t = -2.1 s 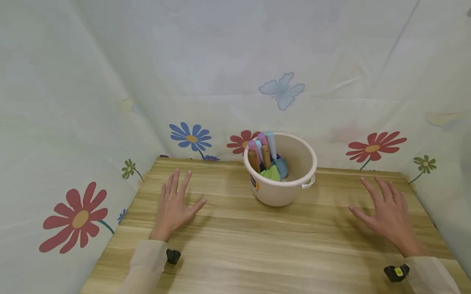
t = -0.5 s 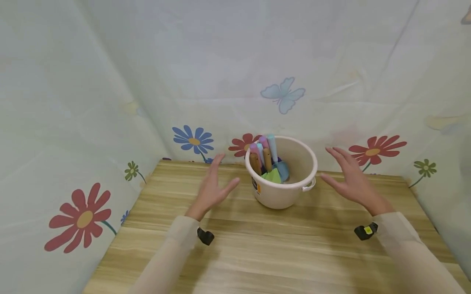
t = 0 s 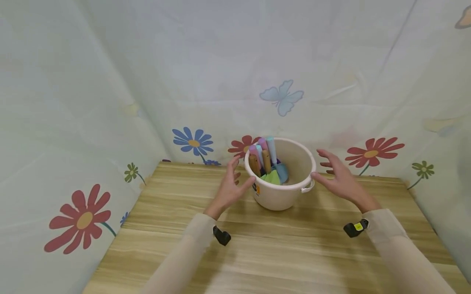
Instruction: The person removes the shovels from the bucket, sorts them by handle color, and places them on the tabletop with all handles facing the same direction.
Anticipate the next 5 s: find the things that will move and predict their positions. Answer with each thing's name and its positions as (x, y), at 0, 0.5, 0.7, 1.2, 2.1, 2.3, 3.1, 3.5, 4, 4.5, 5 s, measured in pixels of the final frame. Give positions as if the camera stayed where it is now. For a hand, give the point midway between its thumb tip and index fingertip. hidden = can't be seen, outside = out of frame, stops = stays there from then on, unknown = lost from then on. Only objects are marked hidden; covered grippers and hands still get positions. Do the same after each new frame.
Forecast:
white plastic bucket: (280, 175) (280, 175) (280, 175) (280, 175) (277, 175) (273, 174) (252, 173) (237, 173) (217, 173) (202, 172) (192, 171)
green shovel with wooden handle: (269, 171) (269, 171) (269, 171) (269, 171) (267, 171) (263, 171) (245, 171) (229, 172) (212, 171) (197, 171) (188, 169)
left hand: (243, 165) (248, 166) (248, 166) (247, 167) (244, 166) (241, 166) (222, 167) (206, 168) (186, 169) (170, 169) (161, 168)
right hand: (308, 162) (304, 164) (303, 165) (304, 164) (301, 164) (297, 164) (276, 162) (260, 160) (240, 158) (225, 156) (216, 154)

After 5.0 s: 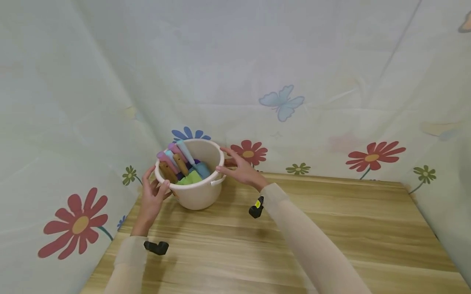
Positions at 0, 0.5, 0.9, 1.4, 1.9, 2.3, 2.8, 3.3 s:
white plastic bucket: (191, 175) (192, 175) (193, 174) (197, 175) (200, 175) stops
left hand: (159, 172) (159, 173) (160, 173) (164, 173) (168, 173) stops
right hand: (215, 158) (215, 158) (216, 157) (220, 157) (223, 156) (224, 156) (224, 151) (210, 138)

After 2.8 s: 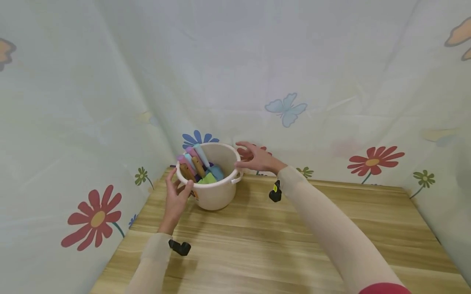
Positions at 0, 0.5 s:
right hand: (232, 154) (219, 141)

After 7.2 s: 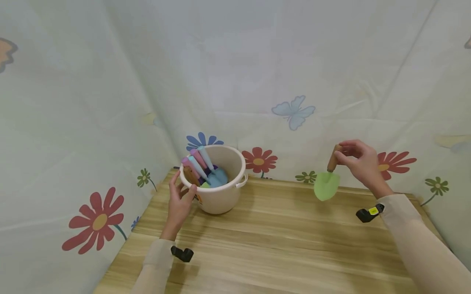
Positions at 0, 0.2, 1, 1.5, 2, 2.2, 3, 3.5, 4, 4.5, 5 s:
green shovel with wooden handle: (330, 174) (338, 179) (361, 203) (366, 210) (365, 211) (365, 214) stops
right hand: (329, 150) (337, 154) (353, 175) (356, 183) (355, 185) (355, 188) (351, 190) (352, 190) (357, 187) (356, 183) (348, 176)

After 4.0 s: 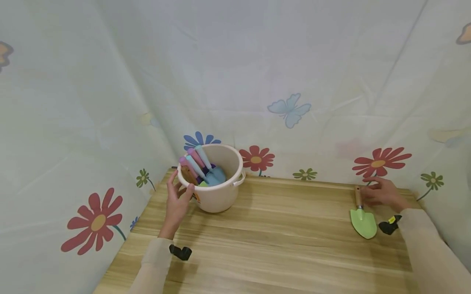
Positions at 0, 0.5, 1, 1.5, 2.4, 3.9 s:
right hand: (353, 184) (353, 179) (344, 172) (335, 168) (319, 157) (271, 137)

